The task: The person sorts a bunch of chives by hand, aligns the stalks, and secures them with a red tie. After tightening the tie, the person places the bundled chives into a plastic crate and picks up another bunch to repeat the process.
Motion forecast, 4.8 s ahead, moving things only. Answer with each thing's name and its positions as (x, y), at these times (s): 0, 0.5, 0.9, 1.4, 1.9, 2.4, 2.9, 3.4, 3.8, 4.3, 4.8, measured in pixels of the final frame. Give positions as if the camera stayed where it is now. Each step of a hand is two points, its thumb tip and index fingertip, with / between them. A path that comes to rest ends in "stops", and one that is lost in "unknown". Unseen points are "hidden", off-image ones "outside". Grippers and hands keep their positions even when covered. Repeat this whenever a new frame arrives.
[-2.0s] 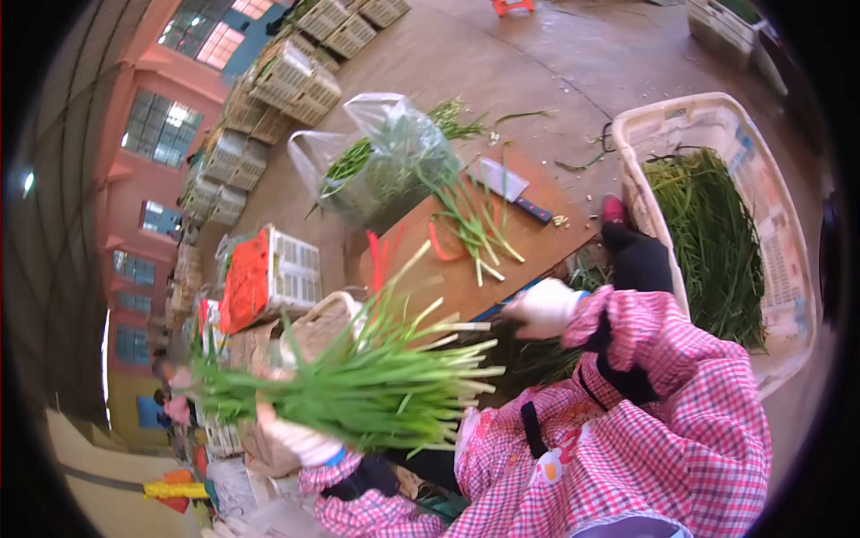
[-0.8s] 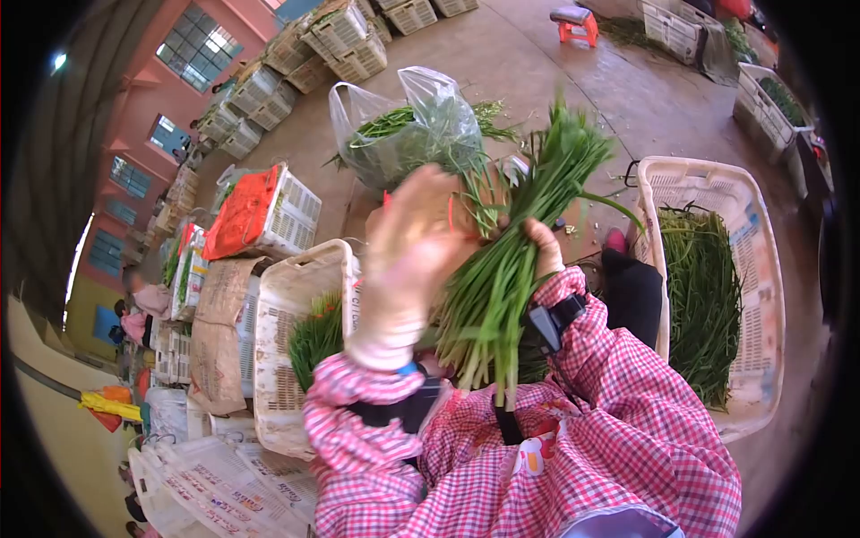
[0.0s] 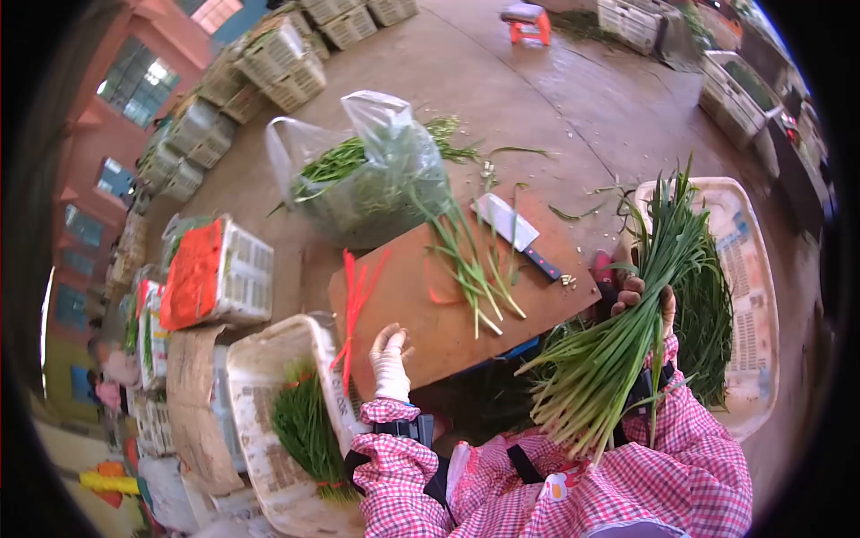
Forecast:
bunch of trimmed chives: (634, 320) (622, 282) (526, 239) (442, 261) (429, 273) stops
red tie: (434, 292) (443, 299) (427, 301) (411, 328) (407, 331) (410, 325) (405, 329) stops
left hand: (402, 332)/(398, 324) (432, 281)/(423, 286) (421, 299)/(427, 304) (413, 326)/(420, 328) (418, 328)/(424, 334) (423, 326)/(427, 331) (418, 329)/(423, 331) (416, 330)/(421, 333) stops
right hand: (669, 287)/(639, 287) (649, 255)/(616, 243) (535, 216)/(510, 227) (420, 250)/(433, 236) (447, 245)/(455, 217) (489, 316)/(494, 308) (479, 322)/(477, 327) (489, 320)/(488, 326) (475, 325)/(475, 332) (506, 316)/(504, 315) (478, 305)/(477, 304)

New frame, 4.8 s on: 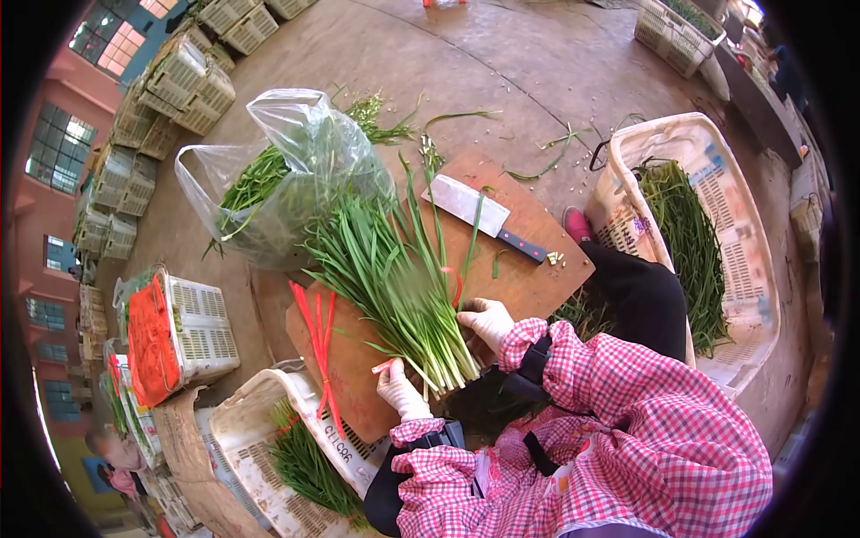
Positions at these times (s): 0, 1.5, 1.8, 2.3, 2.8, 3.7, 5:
bunch of trimmed chives: (396, 289) (396, 289) (396, 289) (394, 292) (397, 268) stops
red tie: (383, 366) (382, 366) (381, 368) (380, 372) (378, 373) (383, 373) (716, 317)
left hand: (395, 361)/(396, 359) (395, 359)/(400, 359) (395, 359)/(402, 360) (396, 360)/(403, 360) (396, 359)/(402, 360) (398, 359)/(402, 356) (709, 318)/(715, 306)
right hand: (461, 313)/(458, 310) (461, 324)/(462, 326) (464, 330)/(466, 329) (418, 345)/(435, 330) (444, 377)/(446, 377) (480, 415)/(468, 403) (672, 358)/(670, 353)

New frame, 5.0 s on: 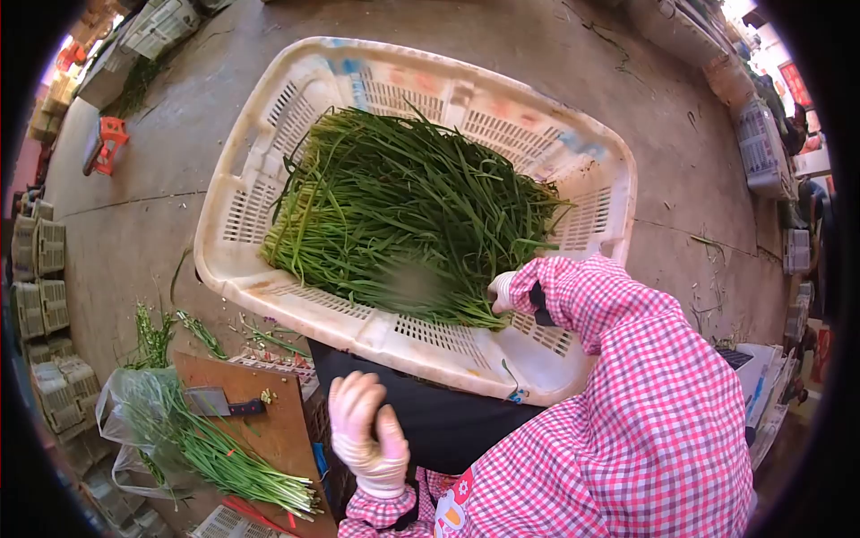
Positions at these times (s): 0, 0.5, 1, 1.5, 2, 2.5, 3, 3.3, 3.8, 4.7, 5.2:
left hand: (383, 407)/(377, 392) (405, 374)/(407, 362) (400, 376)/(403, 365) (402, 369)/(405, 354) (399, 372)/(403, 362) (403, 381)/(406, 371) (401, 381)/(405, 373) (401, 379)/(405, 371) (398, 381)/(402, 371) (400, 388)/(403, 380) (392, 393)/(391, 388)
right hand: (495, 310)/(495, 297) (470, 322)/(471, 305) (496, 235)/(498, 214) (503, 204)/(517, 172) (500, 214)/(512, 183) (499, 271)/(500, 244) (491, 297)/(482, 281) (480, 314)/(470, 304) (509, 231)/(505, 226) (541, 287)/(549, 258) (487, 321)/(513, 265)

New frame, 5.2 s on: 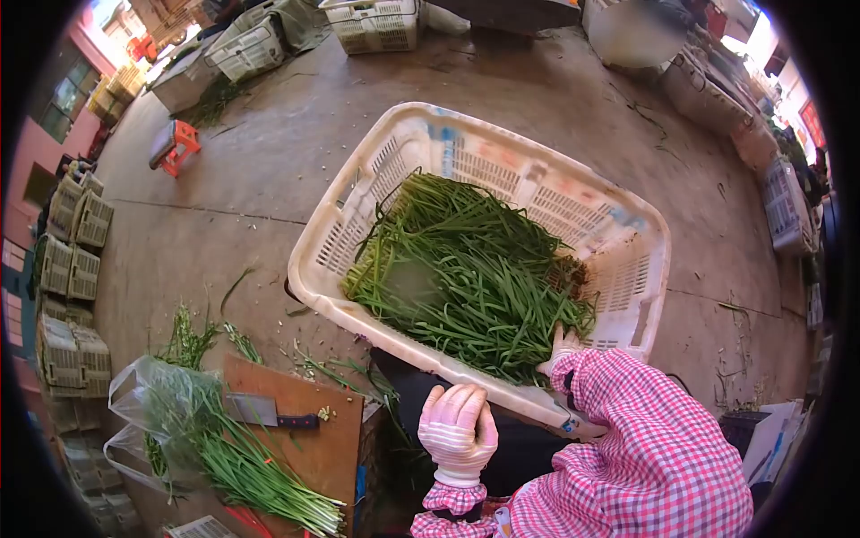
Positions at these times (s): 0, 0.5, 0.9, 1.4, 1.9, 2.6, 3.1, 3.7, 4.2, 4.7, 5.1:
bunch of leafy chives: hidden hidden (532, 274) (531, 289) (520, 326) (439, 351) (396, 435) hidden hidden outside outside
left hand: (480, 400)/(483, 393) (483, 398)/(487, 391) (499, 393)/(495, 371) (562, 334)/(561, 328) (548, 343)/(559, 337) (464, 430)/(476, 361) (417, 484)/(447, 457) outside unknown
right hand: (538, 370)/(564, 323) (553, 353)/(566, 316) (576, 306)/(575, 295) (579, 344)/(571, 317) (594, 380)/(581, 343) (528, 339)/(527, 298) (569, 338)/(551, 313) outside outside outside outside

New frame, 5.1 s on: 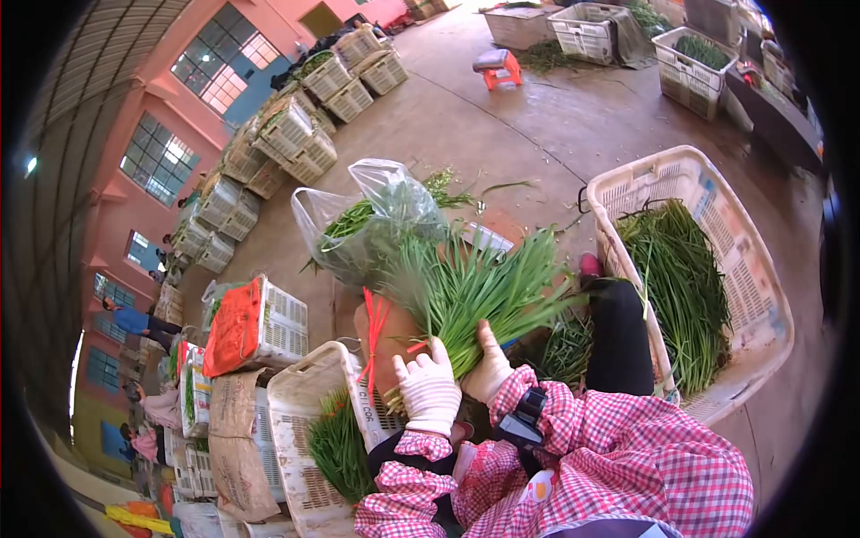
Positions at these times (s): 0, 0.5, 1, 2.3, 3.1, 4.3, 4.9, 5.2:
bunch of leafy chives: (481, 309) (531, 311) (491, 240) (431, 236) (372, 413) (353, 408) (359, 409) (359, 402)
left hand: (450, 378)/(431, 340) (503, 399)/(476, 365) (483, 290)/(481, 260) (463, 253)/(448, 242) (298, 430)/(313, 414) (283, 459)/(292, 446) (282, 453)/(292, 440) (282, 450)/(292, 439)
right hand: (483, 321)/(449, 327) (544, 306)/(526, 308) (498, 258)/(481, 251) (456, 253)/(449, 254) (504, 349)/(501, 345) (544, 390)/(526, 364) (509, 430)/(515, 431) (523, 406)/(509, 380)

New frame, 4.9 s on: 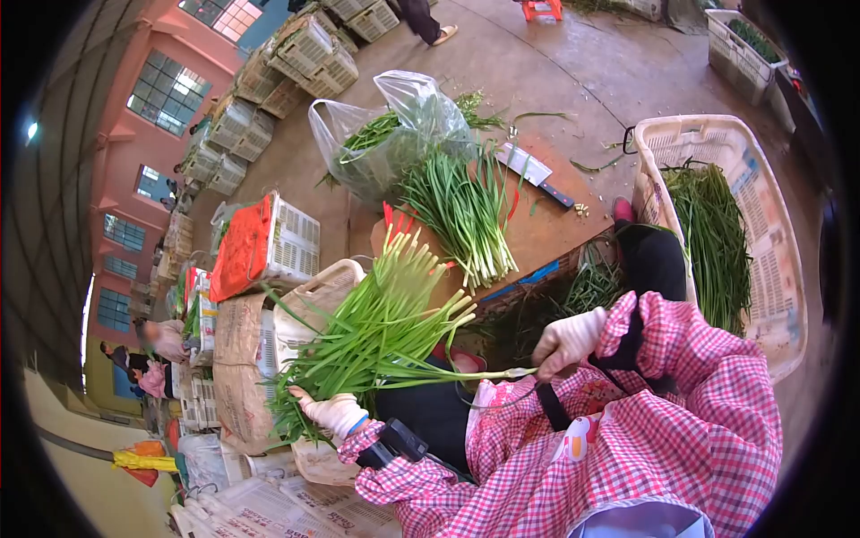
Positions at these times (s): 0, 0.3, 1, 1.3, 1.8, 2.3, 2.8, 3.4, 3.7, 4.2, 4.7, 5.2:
bunch of leafy chives: (374, 336) (374, 329) (372, 331) (374, 336) (379, 339) (376, 343) (389, 333) (370, 336) (378, 329) (395, 319) (382, 329) (383, 335)
left hand: (285, 387)/(297, 372) (286, 384)/(297, 369) (281, 381)/(291, 360) (284, 381)/(293, 362) (295, 390)/(303, 374) (300, 376)/(308, 354) (290, 353)/(303, 330) (277, 372)/(285, 353) (280, 375)/(280, 352) (293, 358)/(302, 335) (290, 358)/(295, 336) (286, 367)/(292, 344)
right hand: (542, 376)/(546, 378) (555, 350)/(542, 318) (596, 341)/(596, 325) (520, 337)/(505, 324) (470, 326)/(464, 321) (470, 328)/(462, 330) (509, 347)/(486, 360) (565, 328)/(549, 312) (479, 319)/(464, 323) (495, 333)/(487, 351) (603, 345)/(605, 337) (494, 305)/(484, 292)

